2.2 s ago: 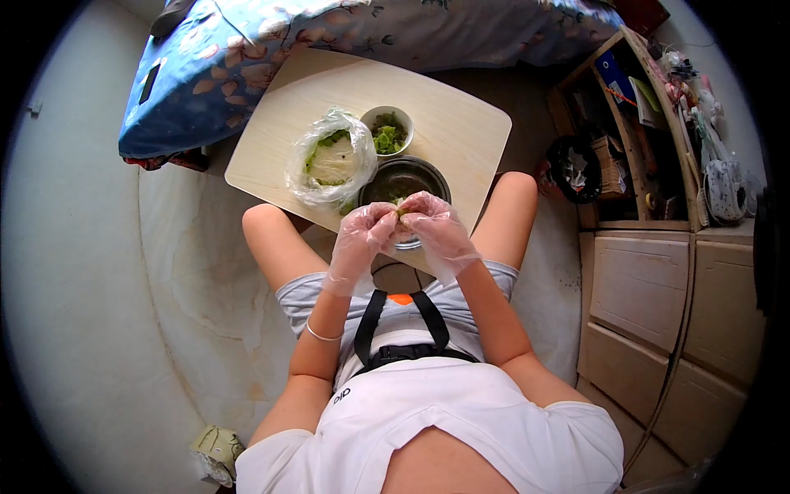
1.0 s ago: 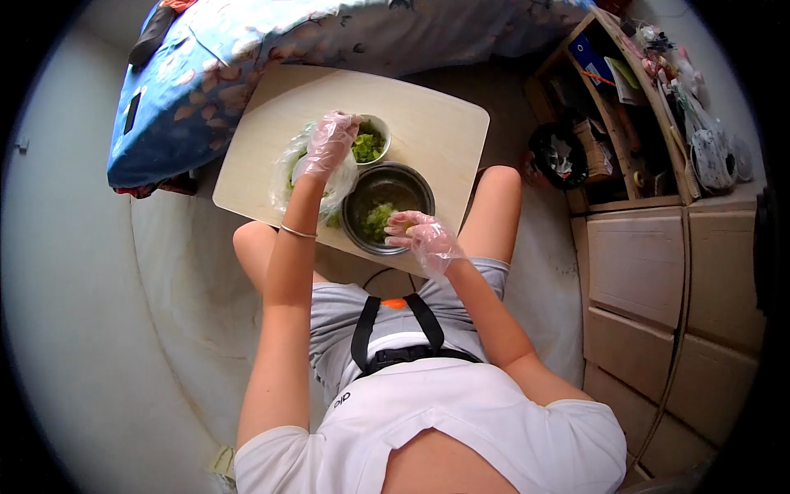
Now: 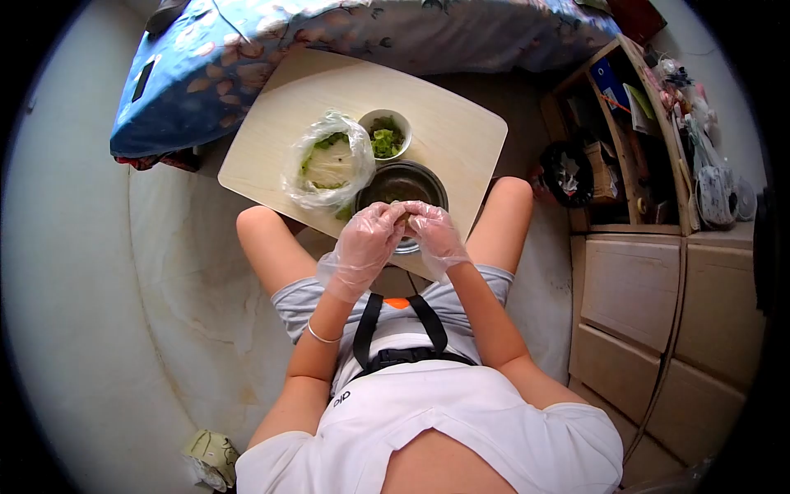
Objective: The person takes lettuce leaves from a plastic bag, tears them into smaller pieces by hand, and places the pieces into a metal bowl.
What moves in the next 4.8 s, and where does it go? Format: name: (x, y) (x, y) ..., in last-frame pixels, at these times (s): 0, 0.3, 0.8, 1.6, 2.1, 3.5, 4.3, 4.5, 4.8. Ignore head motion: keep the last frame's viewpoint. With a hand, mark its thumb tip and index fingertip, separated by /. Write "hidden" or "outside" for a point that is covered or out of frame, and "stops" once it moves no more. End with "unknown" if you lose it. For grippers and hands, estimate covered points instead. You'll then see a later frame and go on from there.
left hand: (402, 224)/(404, 209) (401, 225)/(403, 207) (399, 226)/(403, 208) (401, 224)/(401, 212) (395, 221)/(401, 213) (396, 224)/(404, 224) (397, 223)/(404, 226) (393, 220)/(400, 224) (387, 215)/(391, 213)
right hand: (409, 221)/(395, 207) (405, 222)/(392, 208) (408, 220)/(400, 207) (406, 224)/(404, 216) (410, 220)/(408, 212) (403, 228)/(396, 216) (417, 222)/(407, 217) (415, 221)/(406, 216) (423, 214)/(416, 208)

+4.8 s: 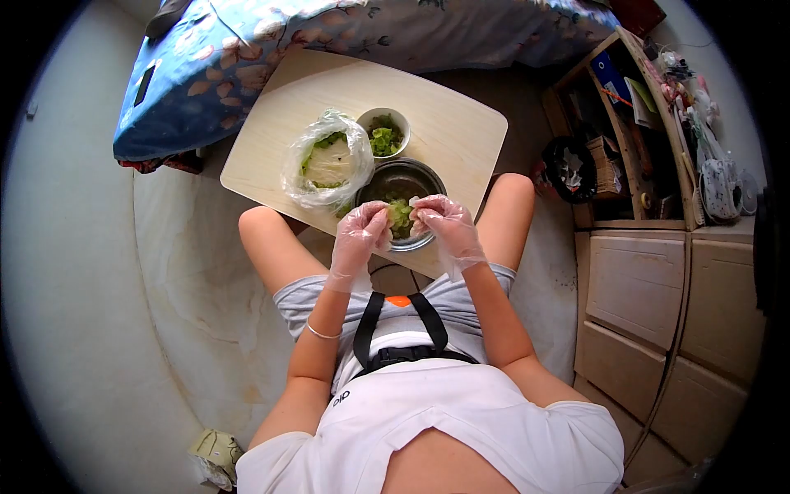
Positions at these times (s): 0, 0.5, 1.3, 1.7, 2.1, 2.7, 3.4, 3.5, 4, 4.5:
small green lettuce piece: hidden hidden hidden hidden hidden (349, 170) (393, 208) stops
left hand: (384, 213)/(389, 210) (375, 214)/(375, 215) (389, 225)/(388, 220) (318, 177)/(318, 179) (314, 183)/(313, 183) (349, 180)/(349, 164) (382, 219)/(382, 199) (381, 219)/(382, 201) (389, 221)/(389, 199) (383, 222)/(389, 203)
right hand: (421, 212)/(414, 205) (429, 187)/(424, 182) (389, 126)/(388, 122) (394, 199)/(392, 205) (394, 206)/(391, 209) (396, 200)/(387, 195) (391, 221)/(387, 198) (390, 220)/(388, 198) (414, 201)/(401, 191) (405, 211)/(397, 197)

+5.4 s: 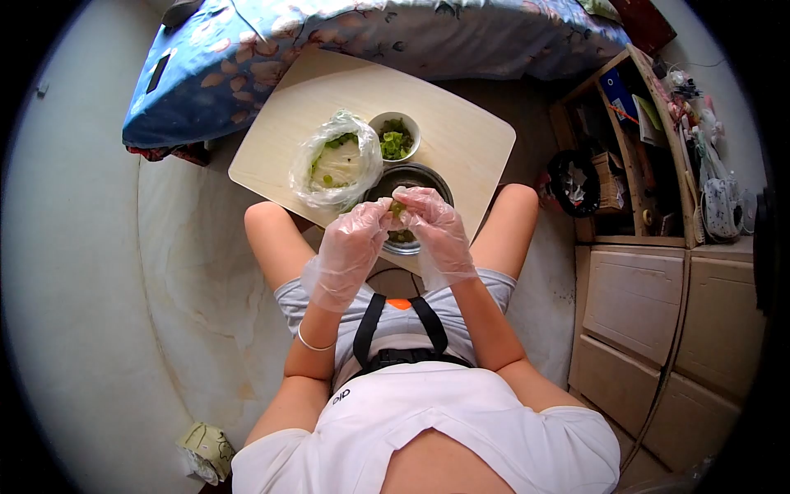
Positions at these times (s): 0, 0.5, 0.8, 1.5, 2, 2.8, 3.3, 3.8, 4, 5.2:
small green lettuce piece: (396, 207) (394, 208) (394, 208) (396, 210) (399, 208) (402, 210) (401, 213) (416, 207) (415, 205) (403, 218)
right hand: (404, 213)/(397, 195) (396, 218)/(391, 199) (399, 217)/(392, 200) (405, 208)/(392, 196) (408, 211)/(396, 197) (402, 217)/(404, 204) (403, 221)/(401, 205) (431, 208)/(419, 195) (428, 207)/(412, 193) (409, 219)/(403, 209)

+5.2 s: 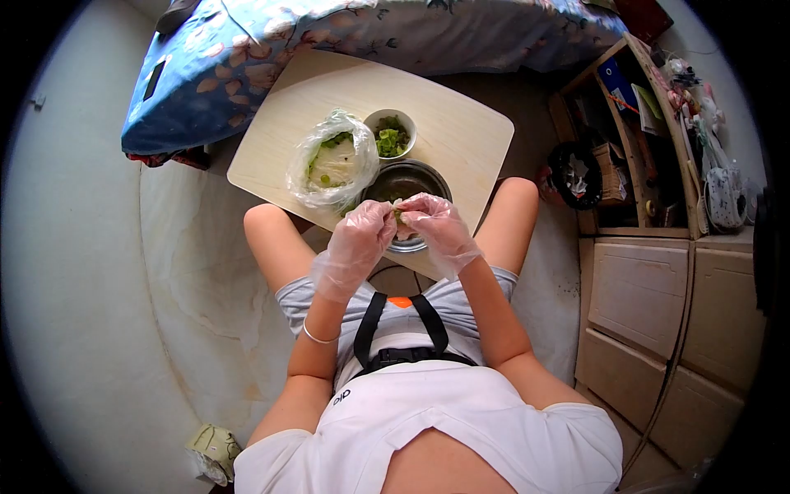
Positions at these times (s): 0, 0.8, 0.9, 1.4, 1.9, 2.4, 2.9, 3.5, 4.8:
small green lettuce piece: (399, 216) (397, 213) (398, 213) (421, 222) (425, 232) (410, 228) (398, 223) (397, 226) (391, 223)
left hand: (391, 218)/(388, 213) (390, 218)/(392, 217) (387, 215)/(391, 217) (365, 172)/(368, 175) (378, 120)/(379, 118) (375, 224)/(374, 220) (393, 231)/(392, 218) (393, 233)/(393, 212) (384, 220)/(391, 227)
right hand: (405, 216)/(398, 207) (402, 215)/(396, 209) (403, 215)/(396, 207) (415, 218)/(411, 206) (421, 232)/(410, 222) (408, 226)/(397, 221) (405, 223)/(404, 220) (403, 229)/(405, 227) (399, 219)/(396, 220)

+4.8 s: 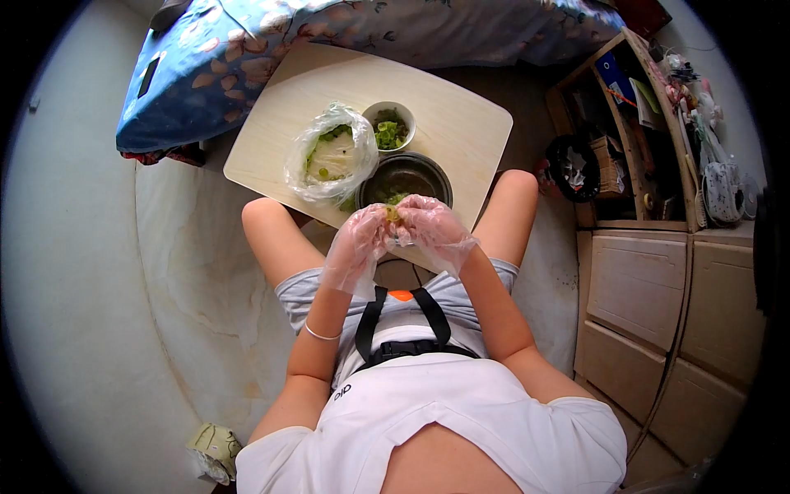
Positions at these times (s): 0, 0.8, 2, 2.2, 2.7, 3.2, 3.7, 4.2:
left hand: (385, 212)/(392, 219) (390, 215)/(390, 213) (394, 219)/(390, 214) (391, 219)/(389, 217) (386, 209)/(391, 206) (397, 225)/(396, 218) (389, 221)/(391, 214) (322, 169)/(320, 171)
right hand: (400, 211)/(398, 212) (403, 217)/(397, 209) (400, 218)/(393, 208) (404, 218)/(395, 207) (437, 193)/(423, 188) (414, 148)/(405, 137) (396, 121)/(391, 113) (422, 190)/(415, 197)

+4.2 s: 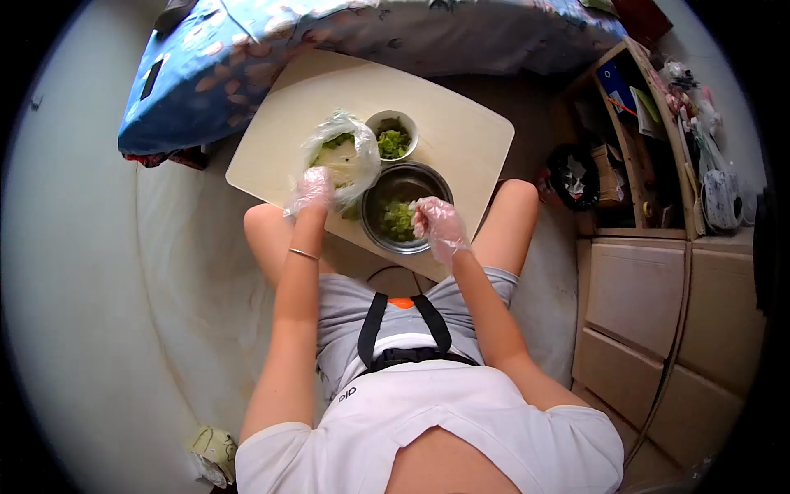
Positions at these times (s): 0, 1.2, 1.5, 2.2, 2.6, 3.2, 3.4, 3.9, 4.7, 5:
small green lettuce piece: hidden (397, 209) (397, 209) (395, 214) (393, 218) (393, 226) (396, 224) (397, 210) (394, 216) (396, 218)
left hand: (325, 177)/(323, 178) (391, 225)/(395, 205) (390, 220)/(390, 202) (388, 222)/(388, 211) (387, 224)/(386, 213) (381, 223)/(386, 226) (378, 214)/(384, 216) (380, 215)/(381, 208) (387, 219)/(383, 215) (380, 218)/(385, 219)
right hand: (424, 200)/(417, 207) (403, 212)/(401, 205) (404, 208)/(400, 201) (401, 213)/(393, 207) (398, 219)/(391, 212) (403, 225)/(393, 219) (406, 223)/(392, 215) (404, 212)/(395, 200) (398, 225)/(392, 211) (410, 222)/(400, 209)

